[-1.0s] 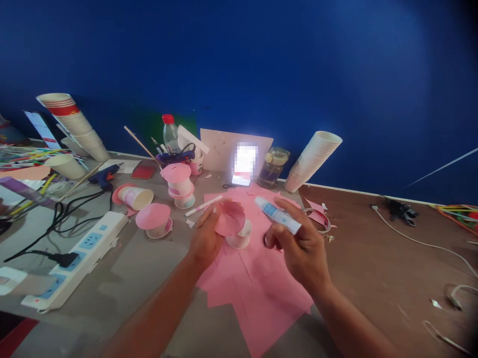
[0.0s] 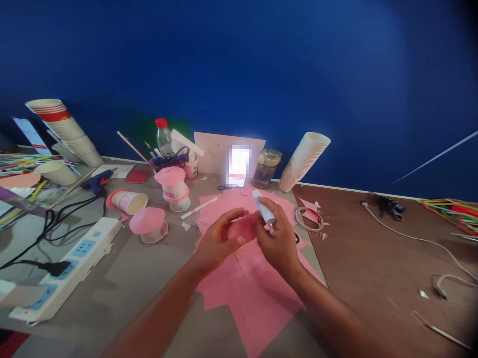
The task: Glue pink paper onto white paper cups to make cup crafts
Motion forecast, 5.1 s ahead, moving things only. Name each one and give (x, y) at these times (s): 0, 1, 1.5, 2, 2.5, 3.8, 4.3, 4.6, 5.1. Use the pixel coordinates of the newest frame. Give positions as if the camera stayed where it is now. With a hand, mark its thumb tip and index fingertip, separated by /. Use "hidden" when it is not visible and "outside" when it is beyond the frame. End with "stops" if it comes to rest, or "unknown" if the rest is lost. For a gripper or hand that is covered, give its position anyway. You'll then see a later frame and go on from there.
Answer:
white and blue glue tube: (265, 211) (259, 209) (242, 227) (250, 209) (235, 220) (239, 220) (237, 221) stops
pink paper cone lid: (242, 229) (238, 228) (232, 227) (239, 232) (235, 233) stops
left hand: (245, 237)/(243, 210) (243, 245)/(228, 203) (241, 241)/(228, 206) (245, 250)/(232, 208) (244, 246)/(246, 224) (247, 248)/(251, 233) (242, 246)/(247, 234) stops
right hand: (257, 219)/(257, 199) (258, 221)/(247, 210) (243, 239)/(231, 238) (245, 227)/(245, 205) (233, 244)/(228, 221) (235, 233)/(230, 216) (233, 238)/(228, 217) (233, 237)/(228, 215) (230, 239)/(226, 215)

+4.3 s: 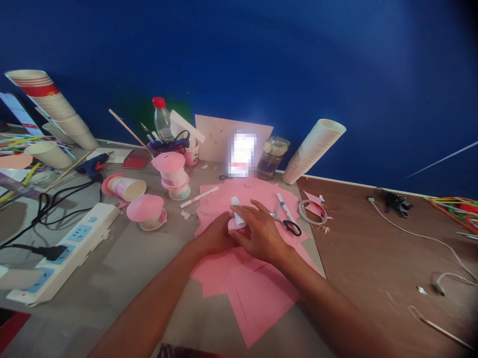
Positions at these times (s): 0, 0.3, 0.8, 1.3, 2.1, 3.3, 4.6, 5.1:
white and blue glue tube: (238, 212) (238, 210) (236, 210) (235, 209) (253, 205) (237, 209) (243, 207) (236, 211)
left hand: (242, 238)/(248, 225) (243, 237)/(248, 227) (242, 237)/(250, 228) (243, 237)/(253, 223) (251, 246)/(253, 226) (244, 240)/(251, 229) (248, 243)/(252, 231) (245, 240)/(249, 235)
right hand: (233, 230)/(229, 208) (233, 228)/(229, 206) (230, 230)/(226, 206) (229, 232)/(227, 205) (247, 213)/(245, 199) (232, 234)/(229, 209) (239, 225)/(236, 202) (233, 230)/(229, 207)

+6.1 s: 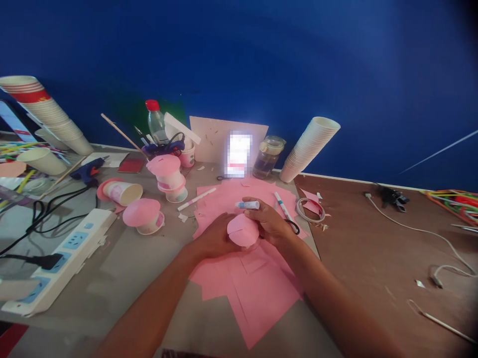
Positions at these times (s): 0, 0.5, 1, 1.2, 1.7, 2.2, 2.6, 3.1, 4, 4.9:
left hand: (248, 247)/(251, 225) (247, 248)/(248, 222) (245, 245)/(245, 212) (241, 242)/(239, 212) (227, 225)/(232, 208) (225, 206)/(227, 211) (226, 210)/(227, 207) (222, 208)/(226, 208) (226, 211)/(222, 209) (232, 213)/(229, 207)

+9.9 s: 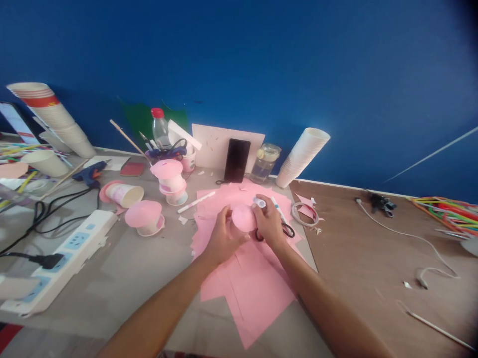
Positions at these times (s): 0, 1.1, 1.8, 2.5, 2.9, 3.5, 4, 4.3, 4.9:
white and blue glue tube: (259, 202) (244, 184) (229, 171) (241, 170) (227, 166) (225, 165) (223, 164) (223, 164) (226, 177)
pink paper cone lid: (243, 218) (227, 210) (228, 211) (225, 209) (220, 207) (216, 206) (216, 207) (216, 206) (219, 208)
short white paper cup: (241, 234) (226, 224) (225, 224) (223, 223) (220, 221) (214, 221) (214, 221) (214, 221) (217, 223)
left hand: (247, 235)/(230, 207) (235, 221)/(219, 199) (232, 221)/(218, 201) (232, 220)/(216, 199) (228, 215)/(213, 198) (226, 211)/(209, 196) (226, 210)/(210, 195) (227, 210)/(210, 196) (228, 215)/(211, 198)
right hand: (255, 204)/(256, 196) (245, 188)/(249, 173) (228, 177)/(230, 176) (238, 169)/(245, 165) (225, 167)/(242, 154) (224, 166)/(243, 154) (226, 167)/(242, 153) (228, 167)/(242, 153) (229, 173)/(240, 160)

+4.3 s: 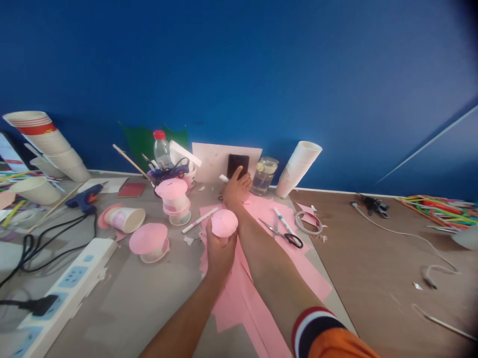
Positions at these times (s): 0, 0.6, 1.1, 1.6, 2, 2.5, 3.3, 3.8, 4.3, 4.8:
white and blue glue tube: (224, 179) (229, 192) (233, 203) (235, 195) (238, 196) (240, 197) (235, 196) (234, 202) stops
pink paper cone lid: (224, 223) (227, 224) (229, 225) (231, 225) (232, 225) (239, 229) (244, 232) stops
short white paper cup: (223, 239) (227, 240) (229, 241) (230, 241) (231, 241) (237, 244) (242, 248) stops
left hand: (236, 226)/(217, 212) (237, 231)/(217, 214) (239, 232)/(222, 215) (240, 233)/(223, 215) (242, 234)/(223, 215) (245, 240)/(229, 218) (247, 245)/(233, 219) stops
right hand: (229, 181)/(242, 167) (231, 187)/(241, 174) (235, 204)/(233, 195) (237, 194)/(235, 186) (238, 186)/(236, 177) (243, 197)/(239, 191) (238, 198)/(235, 192) (235, 203)/(233, 199) (235, 195)/(230, 187) (238, 205)/(235, 199)

